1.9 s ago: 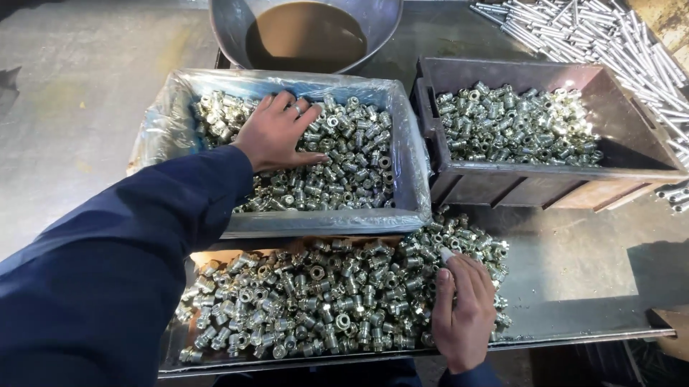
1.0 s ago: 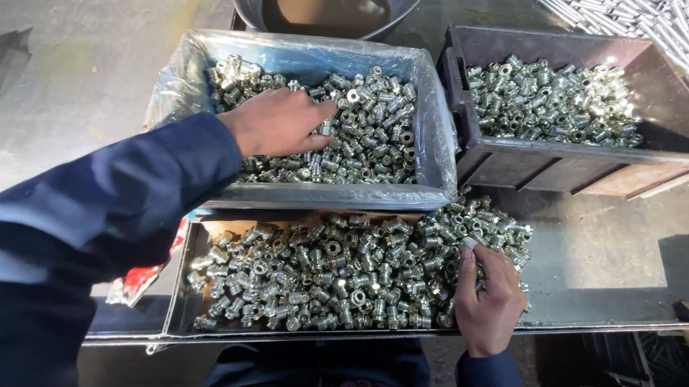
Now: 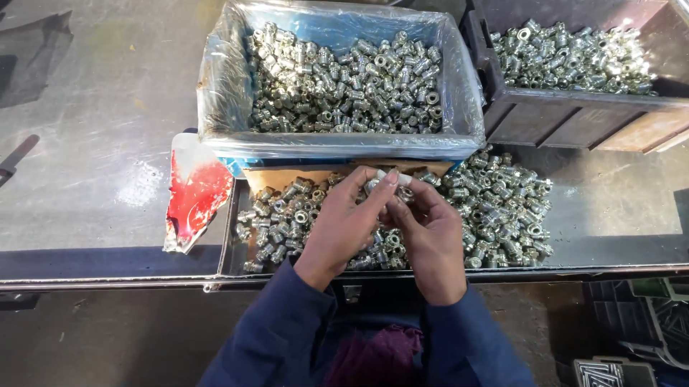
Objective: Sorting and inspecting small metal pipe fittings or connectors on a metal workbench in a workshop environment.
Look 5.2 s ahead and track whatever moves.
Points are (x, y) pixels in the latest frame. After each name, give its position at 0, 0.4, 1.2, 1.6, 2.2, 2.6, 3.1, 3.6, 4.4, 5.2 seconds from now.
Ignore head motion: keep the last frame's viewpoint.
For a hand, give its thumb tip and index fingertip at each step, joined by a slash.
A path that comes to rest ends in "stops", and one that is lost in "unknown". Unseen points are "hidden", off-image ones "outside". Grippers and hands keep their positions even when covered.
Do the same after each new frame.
silver threaded fitting: (402, 192) (398, 202) (409, 203) (404, 220) (411, 215) (413, 214) (412, 216) (412, 212) hidden (453, 193)
silver threaded fitting: (372, 187) (360, 182) (384, 219) (384, 216) (392, 215) (393, 214) (394, 215) (392, 213) hidden hidden
left hand: (393, 174)/(398, 181) (350, 184)/(363, 182) (409, 230)/(389, 186) (398, 228)/(386, 204) (401, 232)/(393, 201) (394, 226)/(391, 198) (388, 222)/(389, 196) (388, 219)/(388, 195) (367, 197)/(373, 181) (353, 196)/(364, 179)
right hand: (391, 202)/(395, 177) (398, 210)/(408, 192) (402, 218)/(414, 188) (394, 231)/(407, 207) (405, 233)/(411, 204) (410, 229)/(412, 203) (418, 230)/(420, 203) (413, 226)/(415, 199) (374, 235)/(386, 199) (463, 208)/(464, 187)

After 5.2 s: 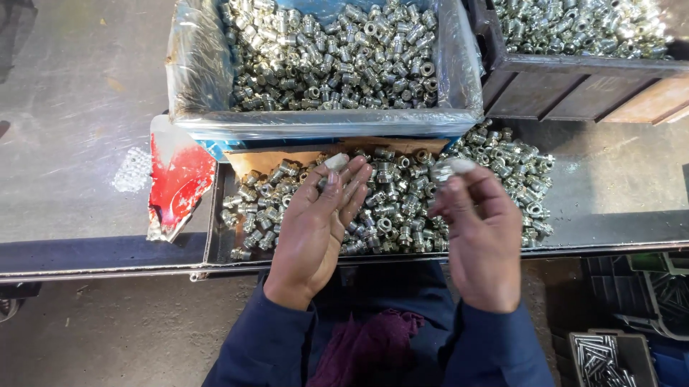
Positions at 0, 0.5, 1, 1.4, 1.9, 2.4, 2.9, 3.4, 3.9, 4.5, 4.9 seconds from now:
silver threaded fitting: hidden (377, 188) (382, 206) (380, 220) (377, 206) (377, 206) (374, 204) (370, 204) (371, 207) (356, 190) hidden
silver threaded fitting: hidden hidden (407, 200) (403, 202) (399, 205) (397, 204) (396, 202) (394, 203) (392, 204) (375, 189) hidden
left hand: (334, 179)/(346, 160) (395, 197)/(406, 179) (386, 219)/(385, 196) (370, 211)/(381, 205) (380, 219)/(372, 193) (373, 221)/(374, 184) (370, 216)/(376, 187) (365, 220)/(370, 181) (364, 216)/(373, 182) (344, 195)/(347, 168) (312, 172)/(315, 161)
right hand: (452, 188)/(453, 165) (370, 226)/(372, 191) (396, 211)/(416, 190) (394, 222)/(409, 186) (392, 221)/(403, 189) (403, 220)/(404, 192) (395, 221)/(397, 192) (395, 218)/(394, 189) (398, 218)/(396, 194) (385, 202)/(381, 174) (418, 220)/(408, 189)

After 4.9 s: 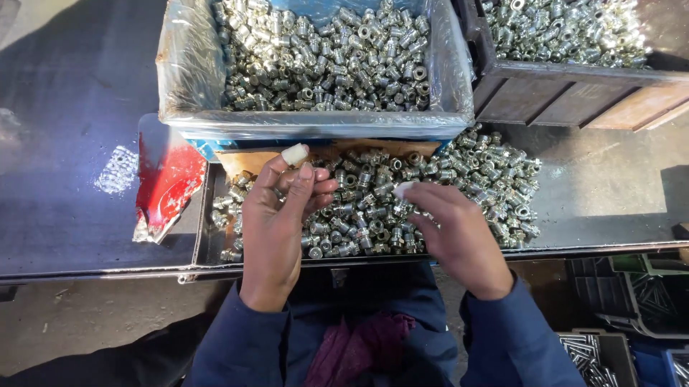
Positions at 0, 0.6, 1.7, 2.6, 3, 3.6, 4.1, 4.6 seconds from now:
silver threaded fitting: hidden hidden hidden hidden hidden hidden (365, 211) (377, 193)
silver threaded fitting: hidden hidden hidden hidden hidden (332, 134) (352, 214) (357, 205)
silver threaded fitting: hidden hidden hidden hidden hidden (313, 138) (337, 208) (333, 210)
left hand: (307, 171)/(309, 160) (323, 115)/(311, 91) (307, 122)/(319, 118) (329, 108)/(332, 102) (332, 108)/(332, 105) (341, 115)/(342, 115) (367, 224)/(371, 192) (375, 221)/(368, 203)
right hand: (411, 221)/(402, 190) (408, 217)/(405, 212) (382, 229)/(377, 203) (389, 233)/(384, 208) (394, 230)/(391, 205) (410, 190)/(401, 146) (376, 209)/(371, 191) (382, 208)/(382, 181)

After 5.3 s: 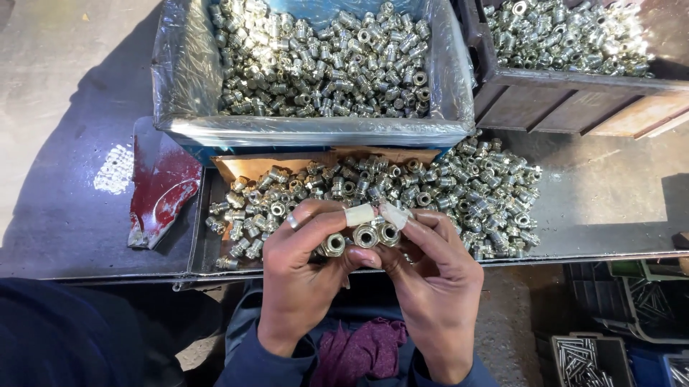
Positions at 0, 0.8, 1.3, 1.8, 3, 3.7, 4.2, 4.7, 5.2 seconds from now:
silver threaded fitting: (389, 232) (389, 223) (385, 226) (383, 203) hidden hidden hidden hidden hidden
silver threaded fitting: (365, 235) (365, 224) (365, 225) (364, 206) hidden hidden hidden hidden hidden
silver threaded fitting: (334, 244) (320, 232) (320, 232) (324, 211) hidden (367, 232) (370, 225) stops
left hand: (375, 250)/(363, 211) (363, 240)/(358, 213) (353, 234)/(355, 208) (354, 210)/(359, 201) (343, 217)/(369, 203) (377, 251)/(373, 198) (364, 236)/(367, 200) (372, 243)/(370, 202) (368, 240)/(370, 201)
right hand: (375, 248)/(392, 209) (381, 245)/(386, 207) (392, 239)/(394, 207) (395, 210)/(387, 188) (352, 244)/(358, 226) (385, 242)/(394, 212) (396, 238)/(396, 207) (386, 243)/(393, 211) (398, 242)/(402, 207)

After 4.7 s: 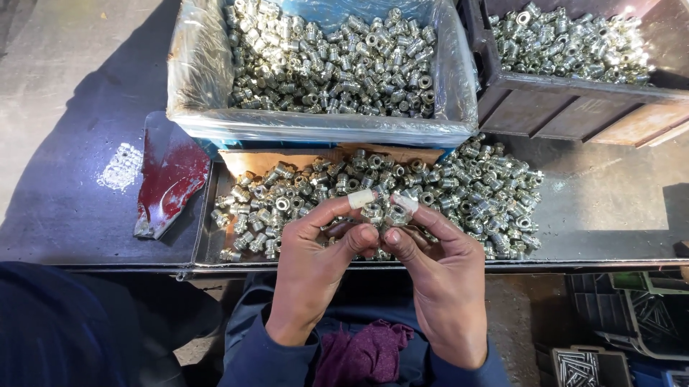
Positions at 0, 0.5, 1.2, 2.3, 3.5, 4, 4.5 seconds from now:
silver threaded fitting: (397, 214) (393, 217) (396, 217) (456, 132) hidden hidden hidden
silver threaded fitting: hidden hidden hidden hidden (398, 188) (386, 196) (389, 206)
left hand: (375, 231)/(373, 193) (371, 227)/(374, 192) (366, 225)/(375, 196) (341, 200)/(352, 185) (328, 116)/(310, 58) (309, 119)/(307, 58) (302, 121)/(307, 54)
right hand: (388, 234)/(395, 204) (400, 233)/(404, 201) (400, 234)/(406, 203) (439, 142)/(437, 148) (410, 198)/(417, 170) (391, 211)/(390, 179) (389, 216)/(382, 182)

